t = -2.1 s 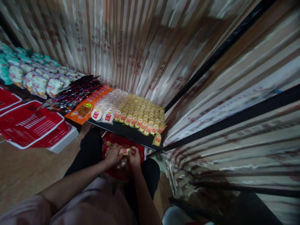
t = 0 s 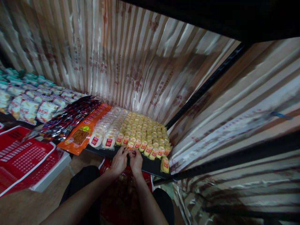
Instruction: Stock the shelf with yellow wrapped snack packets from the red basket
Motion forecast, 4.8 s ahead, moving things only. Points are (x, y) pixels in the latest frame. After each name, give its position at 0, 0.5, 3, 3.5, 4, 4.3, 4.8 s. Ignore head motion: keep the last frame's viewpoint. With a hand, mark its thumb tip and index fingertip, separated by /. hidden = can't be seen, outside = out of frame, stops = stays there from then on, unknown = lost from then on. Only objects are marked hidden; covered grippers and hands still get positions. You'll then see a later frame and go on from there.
yellow snack packet with red label: hidden hidden hidden hidden hidden (131, 190) (144, 161)

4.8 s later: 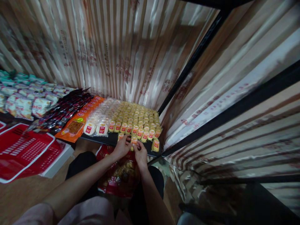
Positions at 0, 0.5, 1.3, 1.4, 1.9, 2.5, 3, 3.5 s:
yellow snack packet with red label: (120, 137) (120, 137) (120, 137) (120, 137) (120, 137) (120, 138) (127, 134) (128, 134)
yellow snack packet with red label: (134, 141) (135, 135) stops
left hand: (131, 144)/(131, 136) (132, 139)/(133, 134) (131, 140)/(134, 136) (131, 140)/(135, 136) (128, 142)/(132, 138) (118, 142)/(117, 137) (123, 139)/(124, 133) (124, 137)/(126, 136)
right hand: (134, 144)/(135, 141) (135, 138)/(137, 136) (137, 138)/(137, 137) (138, 138)/(137, 136) (137, 142)/(135, 139) (123, 141)/(124, 138) (128, 139)/(129, 137) (133, 140)/(132, 136)

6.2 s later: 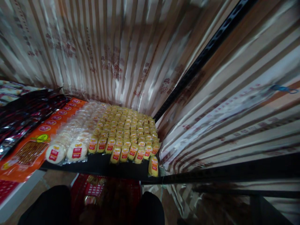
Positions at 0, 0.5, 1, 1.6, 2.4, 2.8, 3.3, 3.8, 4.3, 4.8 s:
yellow snack packet with red label: hidden hidden (97, 209) (106, 193) (104, 178) (99, 161) (105, 153) (103, 153) (104, 152) (105, 155)
yellow snack packet with red label: (153, 166) (153, 166) (153, 166) (153, 166) (153, 166) (153, 166) (153, 166) (153, 166) (153, 166) (156, 147)

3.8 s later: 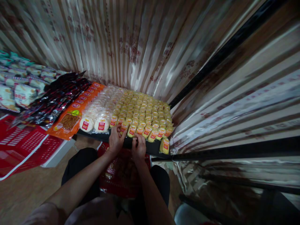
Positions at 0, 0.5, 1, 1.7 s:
yellow snack packet with red label: (165, 146) (165, 146) (170, 131) (168, 132)
left hand: (125, 131)/(121, 126) (125, 132)/(120, 128) (144, 145)/(147, 145) (165, 151)/(171, 147)
right hand: (136, 139)/(134, 134) (140, 142)/(138, 137) (172, 136)/(175, 131) (179, 133)/(178, 128)

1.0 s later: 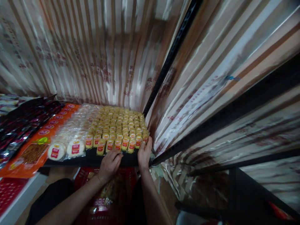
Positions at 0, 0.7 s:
left hand: (120, 158)/(123, 156) (142, 158)/(147, 153)
right hand: (144, 141)/(148, 136) (151, 138)/(151, 133)

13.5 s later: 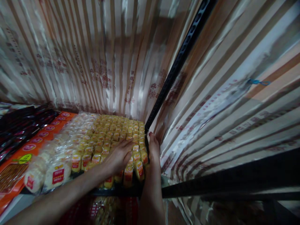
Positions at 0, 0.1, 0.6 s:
yellow snack packet with red label: (144, 157) (144, 157) (148, 178)
left hand: (131, 152)/(136, 145) (133, 164)/(140, 158) outside
right hand: (153, 135)/(149, 132) (154, 139)/(152, 135) (139, 188)/(143, 175)

